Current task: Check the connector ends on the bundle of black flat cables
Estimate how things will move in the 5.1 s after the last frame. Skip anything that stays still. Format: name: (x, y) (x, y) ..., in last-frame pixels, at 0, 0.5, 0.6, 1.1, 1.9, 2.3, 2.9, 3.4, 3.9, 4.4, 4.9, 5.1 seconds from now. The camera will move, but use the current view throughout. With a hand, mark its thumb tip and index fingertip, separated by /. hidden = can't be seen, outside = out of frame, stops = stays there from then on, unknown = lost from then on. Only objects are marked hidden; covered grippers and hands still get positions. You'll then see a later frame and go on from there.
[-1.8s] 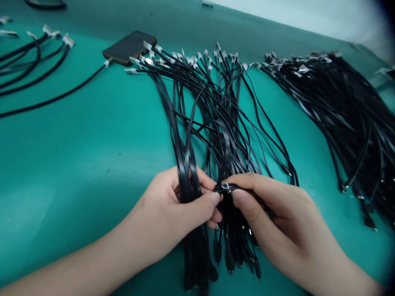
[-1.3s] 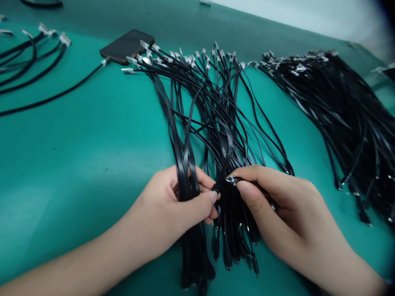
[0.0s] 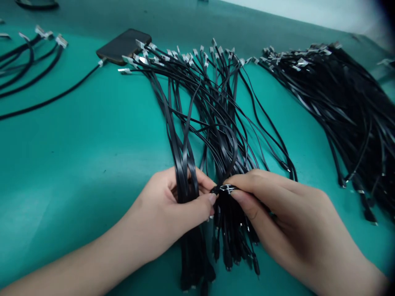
small metal clipper: (230, 189) (247, 168) (247, 169) (229, 189) (224, 193) (225, 195) (265, 175) (217, 227) (257, 163) (244, 174) (232, 181) (229, 185)
bundle of black flat cables: (185, 171) (184, 173) (184, 171) (182, 170) (183, 173) (184, 172) (182, 167) (179, 176) (188, 176) (184, 175) (174, 172) (174, 172)
black flat cable: (234, 144) (213, 141) (212, 142) hidden hidden hidden hidden hidden hidden hidden hidden hidden
black flat cable: hidden hidden hidden hidden hidden hidden hidden (196, 156) (248, 118) (250, 126) (238, 110) (237, 110)
left hand: (220, 197)/(213, 193) (222, 187)/(220, 183) (221, 188)/(217, 185) (237, 210)/(204, 196) (227, 205)/(204, 197) (227, 207)/(204, 199) (207, 174)/(209, 190) (210, 184)/(208, 177) (224, 212)/(207, 198) (221, 204)/(196, 198) (219, 201)/(185, 195) (217, 199)/(183, 195)
right hand: (235, 195)/(226, 203) (253, 171)/(240, 170) (253, 174)/(239, 170) (234, 191)/(220, 189) (229, 195)/(212, 197) (230, 194)/(214, 201) (267, 183)/(251, 173) (221, 219)/(210, 228) (263, 162)/(248, 165) (247, 175)/(233, 174) (236, 180)/(226, 182) (229, 186)/(221, 192)

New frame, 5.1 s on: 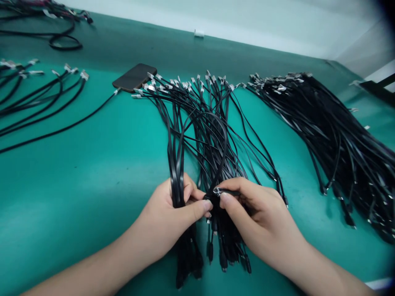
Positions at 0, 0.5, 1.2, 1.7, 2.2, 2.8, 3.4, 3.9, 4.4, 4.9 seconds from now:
small metal clipper: (222, 192) (220, 194) (220, 195) (221, 192) (275, 172) (206, 239) (233, 186) (225, 193) (222, 196) (223, 198)
bundle of black flat cables: (177, 183) (177, 182) (178, 182) (176, 181) (180, 184) (176, 184) (189, 190) (182, 188) stops
black flat cable: (225, 134) (225, 132) (225, 130) (222, 124) hidden hidden hidden hidden hidden hidden
black flat cable: hidden hidden hidden hidden hidden (196, 172) (234, 148) (214, 139) (217, 138) (219, 139)
left hand: (212, 204)/(185, 201) (212, 202)/(185, 201) (212, 202)/(188, 201) (211, 201)/(186, 201) (207, 193)/(191, 201) (207, 188)/(202, 175) (221, 217)/(216, 207) (216, 203)/(209, 200) stops
right hand: (221, 193)/(216, 199) (220, 194)/(213, 200) (222, 194)/(217, 206) (223, 194)/(216, 200) (273, 175)/(264, 171) (209, 237)/(201, 249) (236, 186)/(226, 185) (228, 193)/(222, 200) (225, 197)/(220, 206) (225, 196)/(223, 209)

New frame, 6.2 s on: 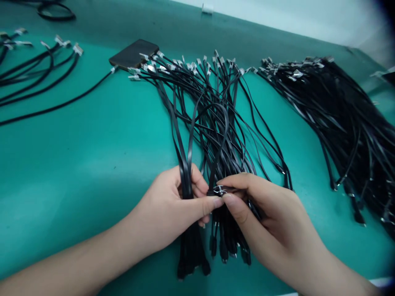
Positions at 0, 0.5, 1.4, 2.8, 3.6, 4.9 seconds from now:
small metal clipper: (223, 190) (224, 193) (248, 196) (238, 178) (225, 184) (223, 188)
bundle of black flat cables: (186, 174) (187, 175) (188, 170) (195, 180) (186, 176) (184, 171)
black flat cable: hidden hidden hidden (242, 133) (220, 116) (226, 117)
left hand: (228, 207)/(204, 194) (225, 209)/(204, 199) (203, 177)/(214, 180) (226, 206)/(214, 202) (217, 194)/(213, 190) (222, 197)/(199, 190)
right hand: (227, 193)/(218, 193) (229, 193)/(219, 202) (252, 198)/(239, 196) (239, 176)/(230, 180) (229, 184)/(221, 187) (228, 192)/(215, 191)

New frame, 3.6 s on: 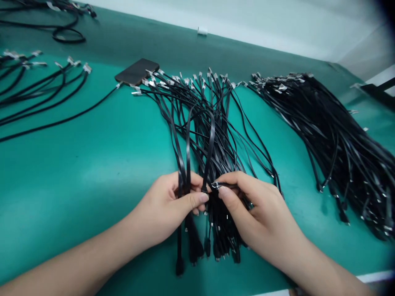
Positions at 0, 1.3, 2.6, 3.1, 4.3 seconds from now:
small metal clipper: (218, 186) (216, 190) (253, 185) (213, 204) (238, 166)
black flat cable: hidden hidden hidden (203, 140) (226, 97)
left hand: (211, 195)/(208, 191) (215, 198)/(195, 191) (196, 181)/(207, 181) (203, 179)/(205, 179) (213, 195)/(203, 193)
right hand: (221, 186)/(214, 189) (220, 193)/(209, 192) (254, 187)/(241, 182) (217, 200)/(209, 207) (237, 169)/(230, 171)

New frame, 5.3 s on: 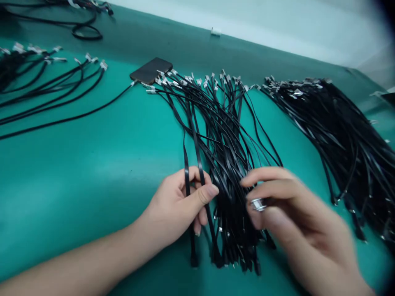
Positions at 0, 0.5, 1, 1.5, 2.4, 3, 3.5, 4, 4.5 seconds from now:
small metal clipper: (260, 204) (250, 189) (251, 181) (230, 194) (230, 197) (231, 196) (234, 191) (229, 193) (228, 194)
black flat cable: (200, 164) (252, 154) (230, 129) (232, 126) (241, 133) (241, 131) (235, 125) (228, 126) (224, 125)
black flat cable: (186, 169) (199, 176) (193, 173) stops
left hand: (225, 185)/(209, 191) (231, 208)/(223, 204) (224, 200)/(215, 202) (224, 200)/(216, 204) (220, 201)/(216, 208) (220, 201)/(216, 208) (221, 201)/(216, 207) (221, 197)/(217, 203) (221, 198)/(215, 204)
right hand: (264, 206)/(255, 207) (248, 186)/(241, 187) (252, 183)/(241, 179) (232, 193)/(226, 202) (233, 196)/(228, 206) (232, 195)/(230, 208) (236, 192)/(230, 201) (231, 194)/(225, 201) (230, 195)/(224, 206)

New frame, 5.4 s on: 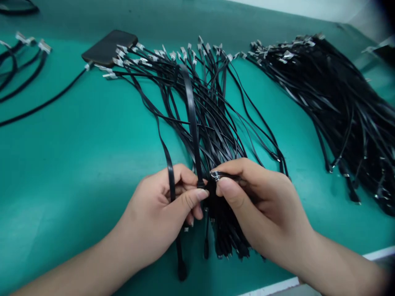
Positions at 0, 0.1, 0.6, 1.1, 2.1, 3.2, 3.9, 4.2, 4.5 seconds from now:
small metal clipper: (218, 176) (220, 175) (211, 186) (210, 188) (237, 173) (220, 213) (219, 186) stops
black flat cable: (190, 103) (193, 103) (200, 108) (200, 109) (224, 103) hidden hidden hidden hidden
black flat cable: (169, 163) (169, 164) (169, 164) (171, 164) (174, 166) (228, 146) (200, 112) (200, 111) (207, 112)
left hand: (206, 189)/(197, 197) (203, 188)/(197, 196) (197, 187)/(199, 195) (197, 187)/(198, 201) (208, 188)/(204, 193) (207, 190)/(209, 201) (213, 195)/(197, 200) stops
right hand: (219, 179)/(213, 185) (220, 181)/(213, 178) (215, 197)/(205, 186) (215, 196)/(208, 193) (241, 185)/(228, 177) (219, 218)/(207, 224) (222, 186)/(217, 194) (220, 188)/(215, 196) (221, 189)/(215, 196)

